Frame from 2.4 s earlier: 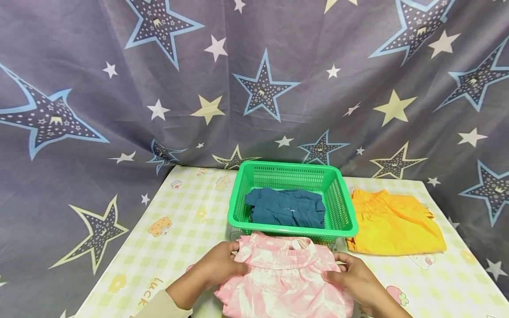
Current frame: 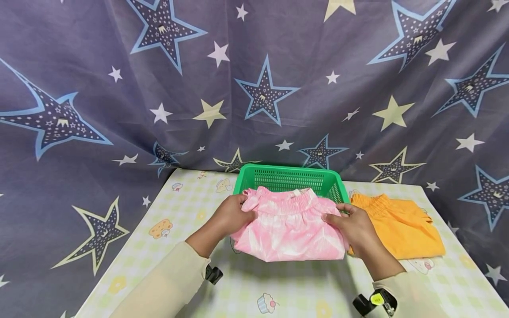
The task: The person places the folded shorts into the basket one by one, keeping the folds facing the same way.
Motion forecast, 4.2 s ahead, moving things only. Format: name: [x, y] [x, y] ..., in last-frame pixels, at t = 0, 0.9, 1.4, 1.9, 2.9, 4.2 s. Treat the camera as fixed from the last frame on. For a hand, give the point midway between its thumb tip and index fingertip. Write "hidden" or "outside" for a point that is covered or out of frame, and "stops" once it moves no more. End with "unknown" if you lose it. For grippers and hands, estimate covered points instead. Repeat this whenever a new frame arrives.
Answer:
pink and white folded shorts: [289, 225] [292, 211] [290, 205] [288, 199] [288, 205] [287, 205]
left hand: [249, 208] [251, 199] [250, 191] [250, 186] [250, 195] [213, 192]
right hand: [319, 210] [321, 198] [319, 192] [317, 189] [318, 196] [399, 234]

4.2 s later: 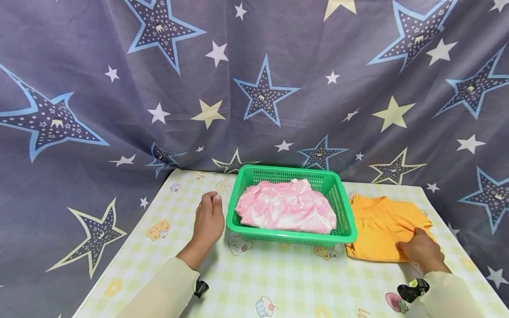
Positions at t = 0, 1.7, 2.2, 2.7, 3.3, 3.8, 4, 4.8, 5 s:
orange-yellow folded shorts: [390, 229] hidden hidden hidden [319, 288] [300, 285] [294, 285] stops
left hand: [211, 193] [231, 245] [240, 253] [245, 258] [251, 263] [249, 269] stops

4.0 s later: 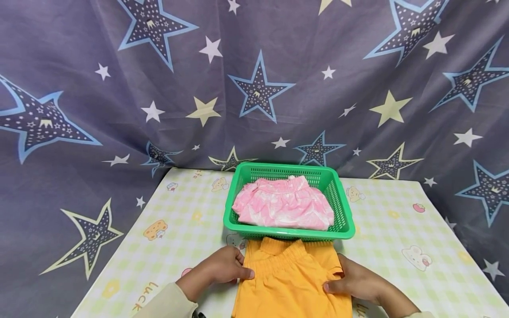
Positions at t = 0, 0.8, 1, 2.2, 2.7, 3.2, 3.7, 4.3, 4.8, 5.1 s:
left hand: [243, 271] [242, 268] [243, 267] [256, 254] [258, 255] [252, 255] [244, 266] [239, 270] [235, 268] [234, 267]
right hand: [316, 266] [329, 263] [329, 269] [283, 253] [294, 249] [302, 252] [331, 283] [315, 276] stops

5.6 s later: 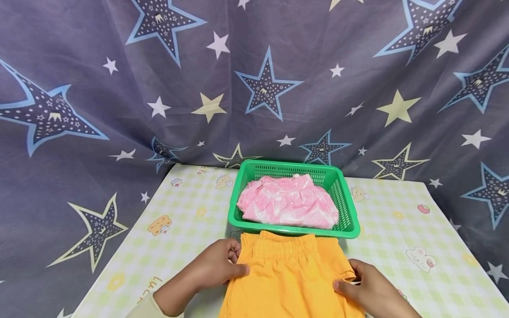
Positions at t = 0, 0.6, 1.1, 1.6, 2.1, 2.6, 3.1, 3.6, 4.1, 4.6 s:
orange-yellow folded shorts: [292, 279] [294, 277] [294, 268] [295, 252] [292, 241] [292, 234] [292, 226] [291, 217] [292, 210] [290, 201]
left hand: [240, 263] [239, 257] [239, 243] [241, 227] [239, 220] [241, 212] [241, 207] [242, 200] [244, 193] [245, 186]
right hand: [325, 274] [331, 273] [334, 260] [335, 242] [333, 231] [331, 224] [330, 219] [327, 211] [328, 202] [325, 195]

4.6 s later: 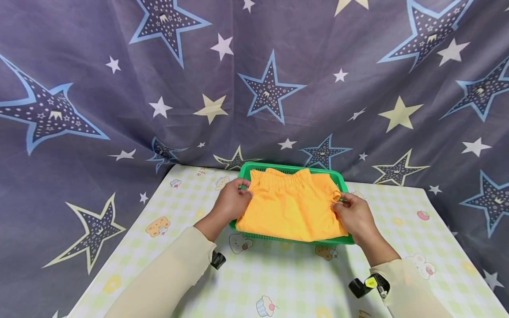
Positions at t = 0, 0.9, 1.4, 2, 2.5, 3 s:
left hand: [246, 188] [248, 180] [254, 180] [275, 191] [273, 197] unknown
right hand: [326, 199] [325, 192] [329, 186] [293, 189] [292, 197] unknown

